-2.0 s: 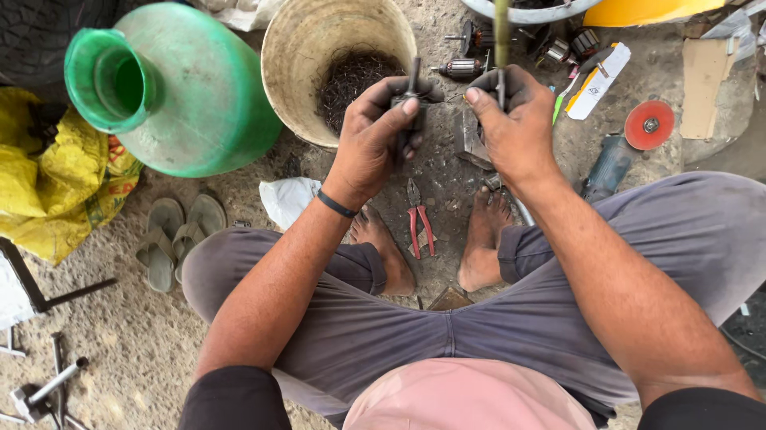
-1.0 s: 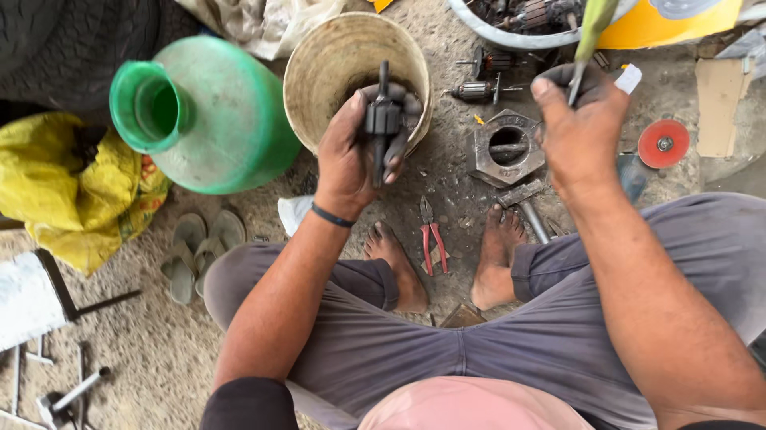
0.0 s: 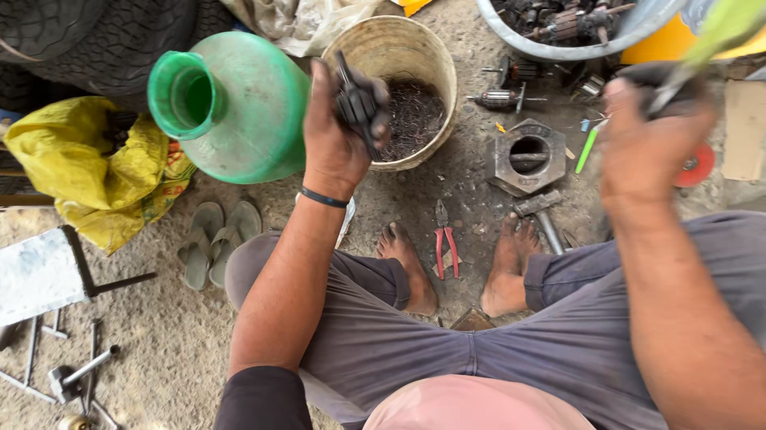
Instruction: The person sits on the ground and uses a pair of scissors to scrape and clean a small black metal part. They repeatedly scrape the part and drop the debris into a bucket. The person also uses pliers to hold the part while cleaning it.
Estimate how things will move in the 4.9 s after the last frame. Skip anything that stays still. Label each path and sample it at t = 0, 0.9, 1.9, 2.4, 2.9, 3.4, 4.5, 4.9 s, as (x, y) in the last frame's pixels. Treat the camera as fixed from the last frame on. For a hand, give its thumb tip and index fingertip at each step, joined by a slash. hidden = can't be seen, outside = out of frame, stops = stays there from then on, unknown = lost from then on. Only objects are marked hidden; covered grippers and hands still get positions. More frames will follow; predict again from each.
black metal motor armature: (357, 104) (417, 134) (386, 101) (434, 103) (457, 126) (463, 129) (461, 137) (449, 127)
green-handled scissors: (694, 62) (541, 129) (534, 115) (691, 107) (573, 62) (620, 120) (578, 103) (551, 80)
left hand: (312, 72)/(354, 84) (422, 127)/(423, 114) (398, 107)/(392, 91) (440, 130)/(446, 77) (462, 149)/(464, 106) (476, 152)/(475, 109) (476, 164)/(466, 121) (462, 144)/(451, 111)
right hand: (615, 90)/(638, 79) (511, 143)/(513, 141) (504, 136)/(503, 137) (537, 127)/(537, 117) (514, 141)/(515, 121) (525, 123)/(543, 121) (524, 127)/(520, 114) (488, 143)/(486, 122)

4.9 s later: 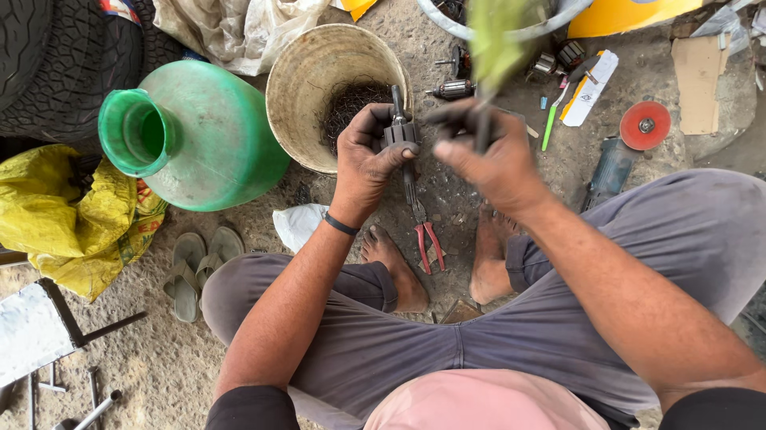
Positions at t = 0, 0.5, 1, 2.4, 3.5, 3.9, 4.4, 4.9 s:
black metal motor armature: (401, 135) (421, 137) (413, 144) (428, 144) (391, 133) (405, 150) (380, 118) (299, 108)
green-handled scissors: (491, 74) (524, 74) (504, 91) (574, 102) (611, 65) (682, 53) (672, 58) (528, 130)
left hand: (415, 151)/(401, 118) (398, 135)/(420, 106) (387, 136)/(418, 112) (419, 134)/(426, 116) (361, 120)/(390, 114) (415, 167)/(417, 132) (400, 118)/(371, 93) (273, 88)/(287, 88)
right hand: (440, 146)/(436, 125) (459, 114)/(471, 117) (443, 131)/(456, 130) (491, 119)/(507, 121) (532, 85)/(551, 92) (608, 41)/(606, 65) (605, 54)/(605, 75) (470, 167)/(486, 161)

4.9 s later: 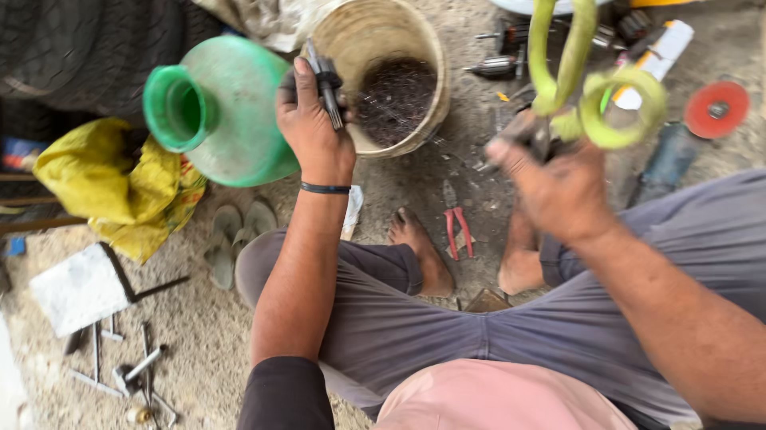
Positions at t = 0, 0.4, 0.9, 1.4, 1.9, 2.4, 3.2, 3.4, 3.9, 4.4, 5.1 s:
black metal motor armature: (323, 82) (401, 97) (442, 108) (447, 116) (430, 114) (392, 103) (399, 89) (408, 88) (345, 71) (381, 106) (324, 86)
green-handled scissors: (563, 107) (513, 55) (473, 71) (543, 53) (541, 68) (553, 61) (638, 72) (675, 57) (561, 104) (705, 29) (758, 25)
left hand: (296, 61)/(311, 61) (372, 89)/(389, 73) (453, 124)/(438, 78) (459, 135)/(457, 90) (462, 129)/(436, 91) (355, 87)/(397, 76) (419, 90)/(390, 59) (428, 91)/(397, 63) (338, 64)/(333, 53) (356, 81)/(388, 78) (340, 80)/(332, 69)
right hand: (497, 146)/(514, 140) (484, 101)/(495, 93) (447, 131)/(452, 117) (497, 99)/(505, 96) (493, 108)/(499, 105) (504, 102)/(513, 102) (548, 100)/(564, 94) (578, 67)/(591, 79) (494, 147)/(515, 118) (633, 29)/(648, 38) (679, 7)/(696, 19)

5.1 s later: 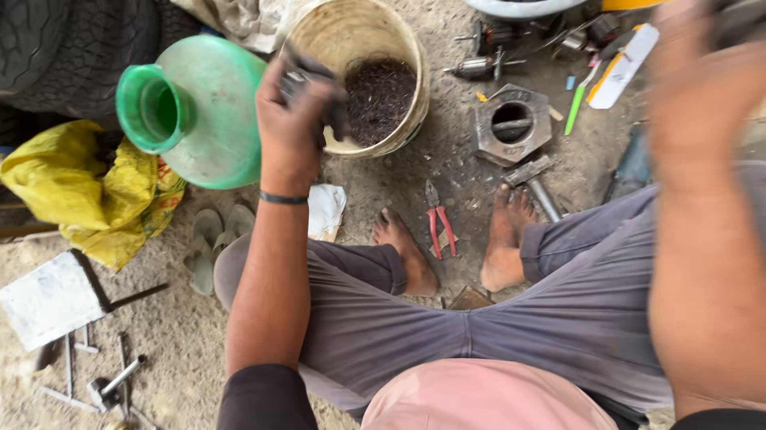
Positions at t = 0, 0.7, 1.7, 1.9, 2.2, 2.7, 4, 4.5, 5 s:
black metal motor armature: (311, 88) (345, 110) (388, 183) (346, 95) (437, 182) (449, 146) (392, 107) (398, 129) (412, 145)
green-handled scissors: (736, 24) (490, 63) (639, 35) (512, 150) (578, 60) (506, 105) (587, 66) (606, 75) (578, 124)
left hand: (326, 82)/(319, 71) (340, 111)/(345, 82) (409, 184)/(422, 163) (366, 93)/(370, 66) (450, 195)/(467, 163) (463, 158)/(472, 140) (400, 137)/(383, 47) (432, 153)/(392, 108) (448, 172)/(435, 117)
right hand: (659, 7)/(676, 18) (460, 127)/(479, 119) (595, 56)/(562, 89) (482, 149)/(484, 168) (558, 50)/(540, 101) (487, 117)/(476, 133) (495, 120)/(496, 106) (499, 121)/(505, 98) (472, 142)/(475, 130)

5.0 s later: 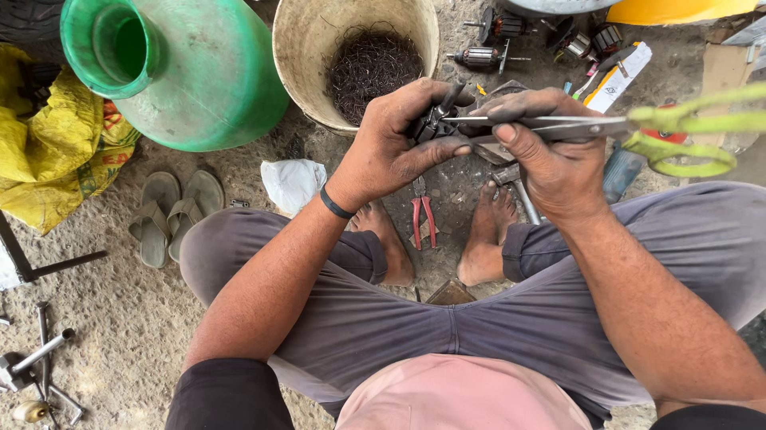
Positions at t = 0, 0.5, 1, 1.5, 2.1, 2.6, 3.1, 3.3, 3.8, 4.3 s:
black metal motor armature: (436, 123) (448, 120) (457, 127) (459, 118) (455, 137) (444, 105) (442, 99) (445, 101) (460, 128) (440, 98)
green-handled scissors: (622, 127) (629, 134) (609, 152) (656, 115) (470, 109) (503, 76) (512, 75) (522, 73) (518, 73) (490, 90)
left hand: (470, 158)/(467, 95) (457, 145)/(466, 80) (462, 157)/(466, 98) (460, 136)/(466, 88) (453, 121)/(457, 89) (443, 105)/(445, 84) (430, 92)/(437, 87) (423, 102)/(441, 83) (452, 133)/(462, 101) (432, 96)/(433, 79)
right hand: (502, 129)/(506, 116) (510, 124)/(512, 113) (506, 125)/(505, 122) (547, 109)/(539, 100) (478, 129)/(488, 122) (477, 131)/(485, 128) (478, 132)/(479, 124) (487, 126)/(486, 121) (490, 120)/(491, 103) (470, 132)/(488, 124)

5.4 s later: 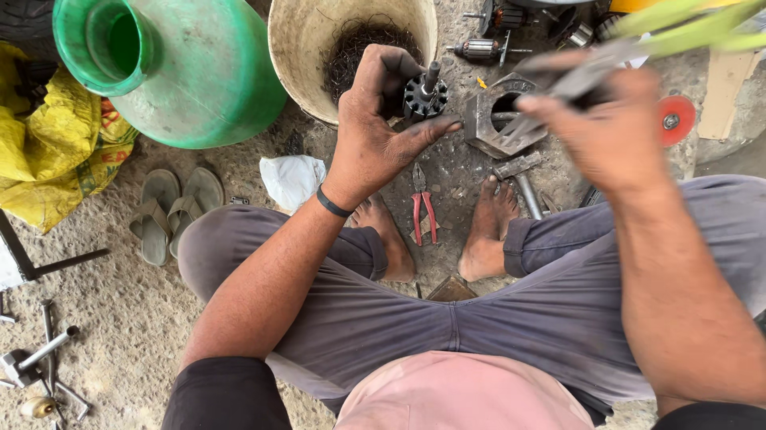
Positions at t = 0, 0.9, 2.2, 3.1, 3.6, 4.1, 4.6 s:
black metal motor armature: (425, 96) (443, 102) (442, 115) (448, 101) (449, 100) (455, 125) (415, 71)
green-handled scissors: (616, 54) (615, 96) (569, 87) (487, 83) (555, 70) (607, 52) (571, 66)
left hand: (458, 124)/(412, 71) (465, 121)/(463, 73) (469, 132)/(457, 80) (445, 111)/(445, 76) (433, 94)/(455, 76) (464, 139)/(479, 103) (419, 77)/(406, 64)
right hand: (512, 108)/(520, 78) (517, 95)/(534, 84) (509, 91)/(511, 81) (479, 131)/(476, 103) (507, 96)/(501, 93) (553, 57)/(547, 70) (537, 88)/(534, 90)

